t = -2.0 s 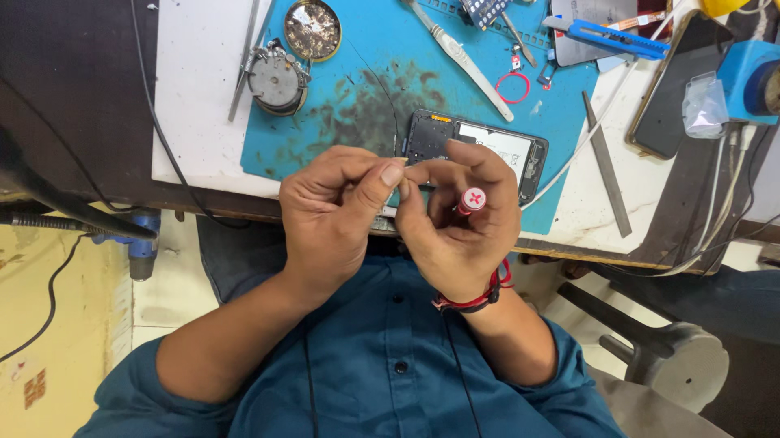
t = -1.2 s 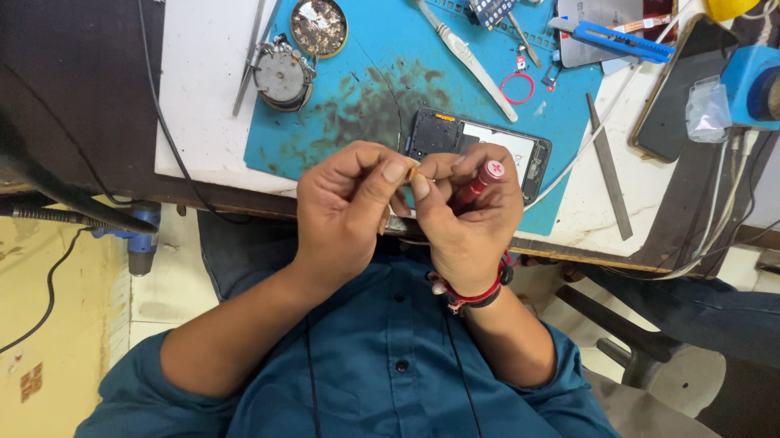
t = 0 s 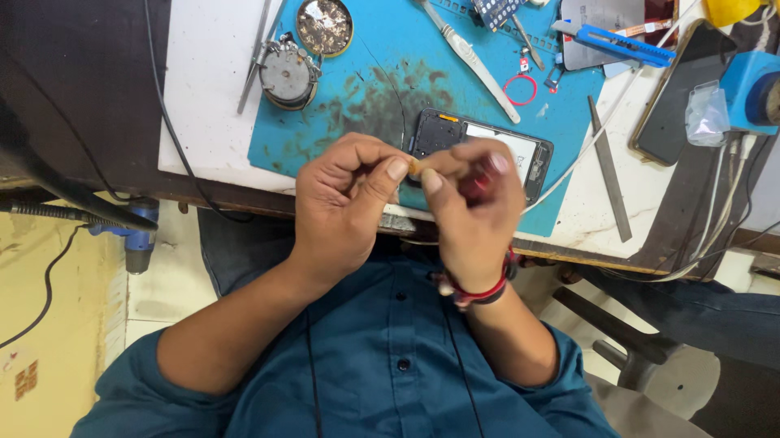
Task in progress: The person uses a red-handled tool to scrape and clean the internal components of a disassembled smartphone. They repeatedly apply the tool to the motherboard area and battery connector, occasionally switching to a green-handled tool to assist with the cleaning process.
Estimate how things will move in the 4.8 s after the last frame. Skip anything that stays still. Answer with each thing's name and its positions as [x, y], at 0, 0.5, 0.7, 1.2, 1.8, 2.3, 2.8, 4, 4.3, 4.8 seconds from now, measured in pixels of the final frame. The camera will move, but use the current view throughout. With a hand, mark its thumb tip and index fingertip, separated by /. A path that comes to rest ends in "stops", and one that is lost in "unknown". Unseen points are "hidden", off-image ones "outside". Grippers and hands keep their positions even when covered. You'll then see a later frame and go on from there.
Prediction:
red precision screwdriver: [483, 179] [446, 234] [441, 228] [493, 190] [483, 207] [485, 201] [388, 164] [439, 203] [436, 203] [426, 199]
small orange flex cable piece: [414, 168] [412, 172] [414, 173] [419, 165] [418, 171] [415, 180] hidden [383, 152] stops
left hand: [399, 166]/[406, 165] [403, 164]/[402, 175] [405, 164]/[398, 177] [403, 174]/[400, 157] [411, 182]/[410, 165] [409, 179]/[405, 176] [352, 162]/[357, 139] [373, 179]/[378, 147] stops
right hand: [431, 178]/[462, 153] [416, 183]/[439, 178] [415, 178]/[434, 177] [434, 168]/[477, 157] [428, 182]/[474, 183] [429, 186]/[475, 182] [386, 171]/[386, 155] [419, 188]/[423, 179] [416, 190]/[421, 181] [404, 189]/[404, 174]

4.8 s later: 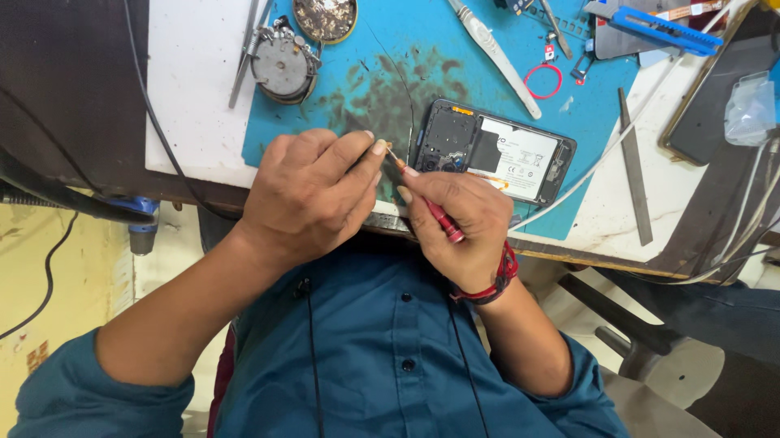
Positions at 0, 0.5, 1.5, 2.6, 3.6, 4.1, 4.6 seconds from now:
red precision screwdriver: [430, 203] [434, 192] [447, 172] [388, 173] [457, 249] [459, 288] [456, 261]
small orange flex cable piece: [385, 145] [385, 147] [383, 142] hidden [398, 175] [393, 178] [398, 187]
left hand: [374, 177]/[380, 142] [370, 187]/[383, 151] [365, 186]/[377, 146] [358, 191]/[370, 154] [385, 177]/[395, 176] [382, 180]/[391, 182] [388, 189]/[395, 187]
right hand: [406, 191]/[407, 176] [411, 179]/[412, 161] [416, 149]/[415, 159] [384, 157]/[372, 130] [409, 188]/[447, 193] [409, 206]/[444, 223] [407, 203]/[442, 194]

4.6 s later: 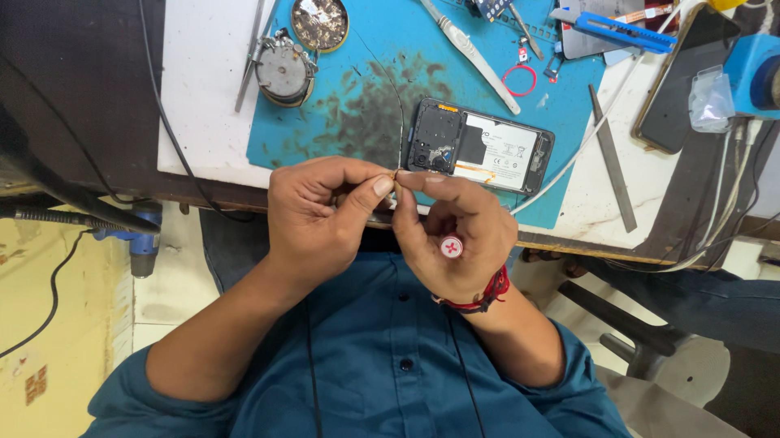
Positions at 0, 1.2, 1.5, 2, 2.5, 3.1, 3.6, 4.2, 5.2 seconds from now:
red precision screwdriver: [451, 243] [504, 186] [507, 187] [474, 209] [486, 198] [484, 193] [473, 192] [466, 82] [474, 149]
left hand: [384, 179]/[391, 178] [355, 149]/[350, 150] [314, 146]/[332, 102] [394, 198]/[413, 171] [408, 202]/[417, 194] [411, 216]/[419, 181] [404, 197]/[406, 181] [400, 148]/[388, 97] [413, 152]/[412, 141]
right hand: [402, 193]/[435, 180] [446, 177]/[489, 153] [446, 179]/[490, 163] [429, 193]/[439, 182] [512, 184]/[474, 188] [519, 182]/[481, 183] [457, 195]/[469, 177] [455, 87]/[508, 56] [461, 156]/[520, 112]

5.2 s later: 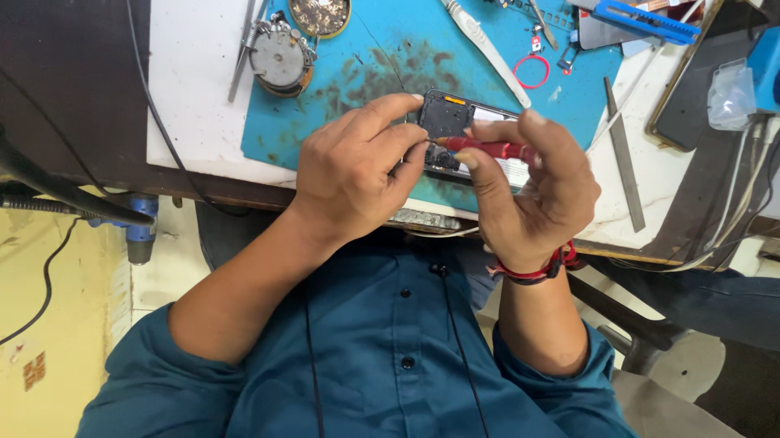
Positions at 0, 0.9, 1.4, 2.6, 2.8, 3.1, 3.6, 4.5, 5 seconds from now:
red precision screwdriver: [484, 147] [478, 140] [472, 137] [507, 119] [532, 64] [463, 63] [500, 101] [501, 120] [512, 118]
left hand: [420, 148]/[418, 136] [443, 182]/[431, 75] [445, 180]/[436, 77] [441, 176]/[415, 73] [402, 143]/[370, 72] [395, 141]/[376, 76] [414, 136]/[408, 114] [421, 147]/[420, 135] [414, 139]/[410, 121]
right hand: [470, 154]/[535, 109] [473, 146]/[506, 118] [476, 145]/[516, 132] [480, 134]/[508, 134] [498, 80]/[524, 47] [456, 74]/[488, 47] [516, 100]/[560, 65] [508, 123]/[566, 92] [523, 122]/[580, 87]

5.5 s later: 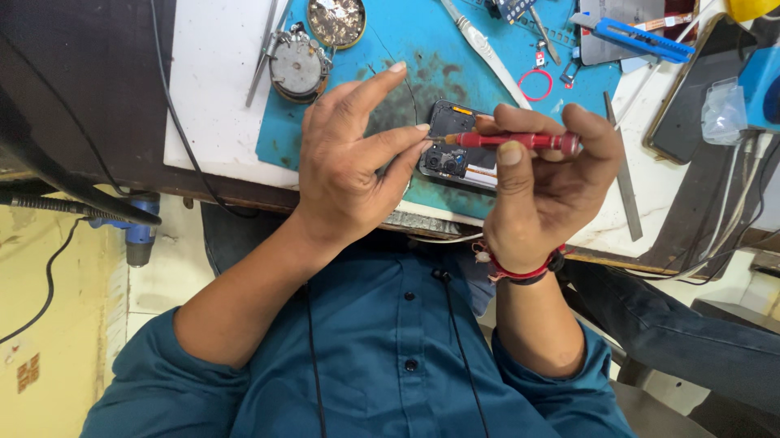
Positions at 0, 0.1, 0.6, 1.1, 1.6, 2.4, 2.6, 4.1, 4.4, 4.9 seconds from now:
red precision screwdriver: [506, 141] [502, 142] [494, 144] [481, 142] [489, 140] [456, 153] [456, 153] [489, 168] [450, 148] [386, 144]
small orange flex cable piece: hidden hidden hidden hidden hidden hidden hidden [330, 88] [332, 88] [355, 106]
round metal magnet with screws: [299, 67] [299, 67] [299, 67] [299, 67] [299, 67] [299, 67] [299, 67] [308, 67] [308, 77] [323, 98]
left hand: [426, 148]/[423, 130] [425, 149]/[423, 129] [450, 190]/[435, 75] [447, 192]/[439, 69] [446, 188]/[440, 69] [450, 192]/[444, 75] [451, 192]/[445, 75] [309, 102]/[264, 16] [322, 111]/[272, 21] [343, 132]/[274, 35]
right hand: [510, 148]/[570, 119] [499, 154]/[560, 123] [495, 149]/[548, 107] [476, 149]/[508, 122] [453, 138]/[488, 131] [454, 168]/[486, 146] [459, 164]/[487, 147] [499, 151]/[476, 147] [399, 144]/[416, 129] [362, 129]/[372, 105]

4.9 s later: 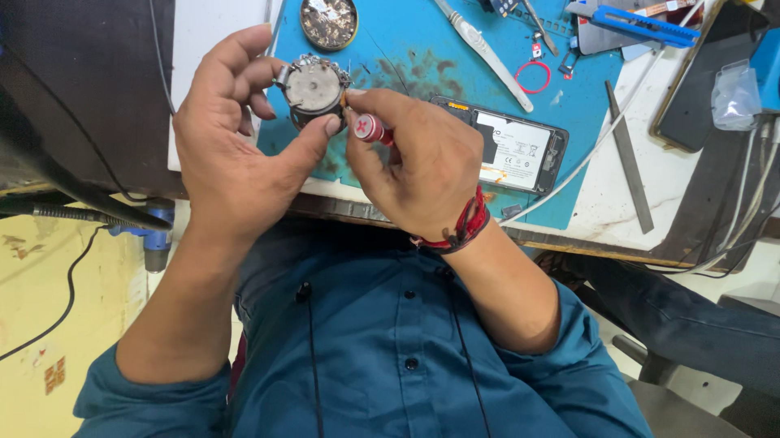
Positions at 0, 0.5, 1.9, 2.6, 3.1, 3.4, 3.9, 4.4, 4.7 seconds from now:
red precision screwdriver: [375, 134] [483, 102] [480, 135] [486, 143] [469, 142] [481, 137] [633, 77] [539, 138] [531, 145]
small orange flex cable piece: [345, 97] [412, 102] [402, 137] [406, 133] [402, 141] [415, 146] hidden hidden hidden
round metal magnet with screws: [313, 90] [301, 69] [293, 62] stops
left hand: [335, 124]/[264, 29] [321, 99]/[259, 23] [387, 135]/[391, 128] [386, 148]/[390, 117] [389, 142]/[395, 133] [377, 137]/[387, 135] [375, 139]/[382, 141] [432, 162]/[439, 156] [437, 173]/[446, 170]
right hand: [352, 120]/[359, 95] [429, 109]/[464, 83] [420, 139]/[461, 129] [423, 138]/[464, 132] [413, 140]/[448, 139] [435, 140]/[467, 136] [659, 64]/[632, 52] [571, 142]/[620, 97] [560, 148]/[608, 103]

